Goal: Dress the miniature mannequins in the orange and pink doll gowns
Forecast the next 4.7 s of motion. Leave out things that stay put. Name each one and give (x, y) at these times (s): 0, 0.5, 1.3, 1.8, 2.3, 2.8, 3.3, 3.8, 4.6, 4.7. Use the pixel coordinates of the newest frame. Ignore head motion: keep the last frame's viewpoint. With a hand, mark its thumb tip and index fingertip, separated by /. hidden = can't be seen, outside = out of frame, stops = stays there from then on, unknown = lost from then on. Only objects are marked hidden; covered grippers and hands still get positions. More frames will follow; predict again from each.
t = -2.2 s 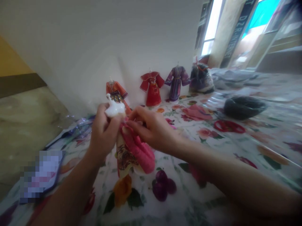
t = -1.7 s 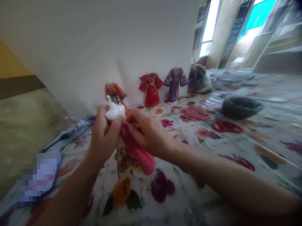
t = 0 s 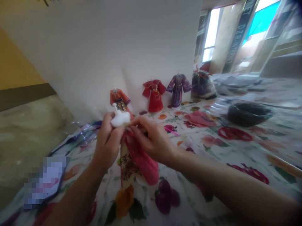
right hand: (133, 129)/(130, 130) (139, 120)/(134, 121) (133, 129)/(130, 129) (132, 127)/(133, 126) (131, 128)/(134, 119) (131, 126)/(134, 119) (131, 125)/(136, 119) (138, 126)/(141, 132) (138, 132)/(132, 129) (134, 133)/(130, 128)

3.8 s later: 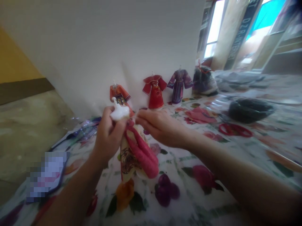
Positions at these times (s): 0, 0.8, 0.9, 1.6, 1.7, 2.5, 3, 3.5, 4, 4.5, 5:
right hand: (138, 120)/(142, 127) (138, 127)/(132, 124) (135, 127)/(131, 123) (133, 127)/(131, 124) (132, 127)/(131, 125) (143, 122)/(134, 118) (139, 128)/(138, 129) (135, 129)/(135, 128) (134, 129)/(132, 129) (135, 124)/(134, 126) (135, 127)/(134, 126)

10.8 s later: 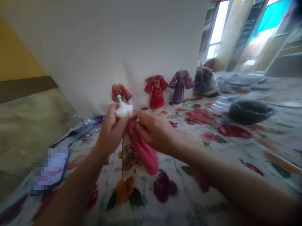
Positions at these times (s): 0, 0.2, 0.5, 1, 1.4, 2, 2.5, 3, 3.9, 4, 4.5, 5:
right hand: (137, 124)/(135, 124) (138, 122)/(136, 125) (137, 125)/(136, 127) (135, 125)/(135, 127) (137, 125)/(134, 125) (136, 126)/(136, 127) (137, 123)/(136, 126) (135, 125)/(135, 126) (141, 118)/(141, 123) (141, 119)/(140, 123) (136, 124)/(135, 125) (138, 121)/(135, 123)

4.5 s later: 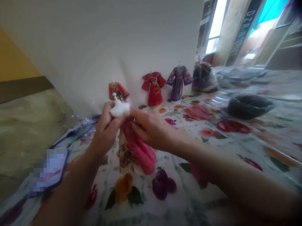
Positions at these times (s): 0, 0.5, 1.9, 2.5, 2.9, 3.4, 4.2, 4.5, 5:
white mannequin in pink and cream gown: (132, 142) (131, 142) (126, 144) (125, 144) (110, 158) (91, 170) (85, 168) (102, 159) (89, 164)
left hand: (125, 115)/(123, 104) (124, 113)/(122, 103) (123, 115)/(124, 106) (121, 112)/(124, 104) (131, 119)/(126, 98) (138, 124)/(120, 96) (116, 105)/(126, 108) (121, 109)/(121, 114) (122, 111)/(124, 103)
right hand: (131, 123)/(130, 124) (133, 120)/(131, 122) (133, 115)/(136, 120) (136, 106)/(135, 109) (142, 95)/(132, 92) (130, 94)/(119, 98) (116, 92)/(119, 100) (111, 100)/(115, 107) (101, 103)/(108, 110)

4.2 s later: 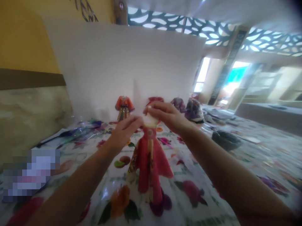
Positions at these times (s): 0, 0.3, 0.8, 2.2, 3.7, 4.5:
white mannequin in pink and cream gown: (150, 154) (146, 154) (142, 155) (145, 120) (140, 117) (142, 116)
left hand: (143, 118)/(145, 121) (144, 122)/(140, 126) (147, 123)/(143, 117) (125, 109)/(128, 115) (124, 110)/(127, 115) (127, 111)/(125, 114)
right hand: (147, 109)/(146, 115) (142, 113)/(141, 119) (136, 115)/(138, 121) (149, 96)/(147, 99) (139, 98)/(138, 98) (146, 106)/(144, 103)

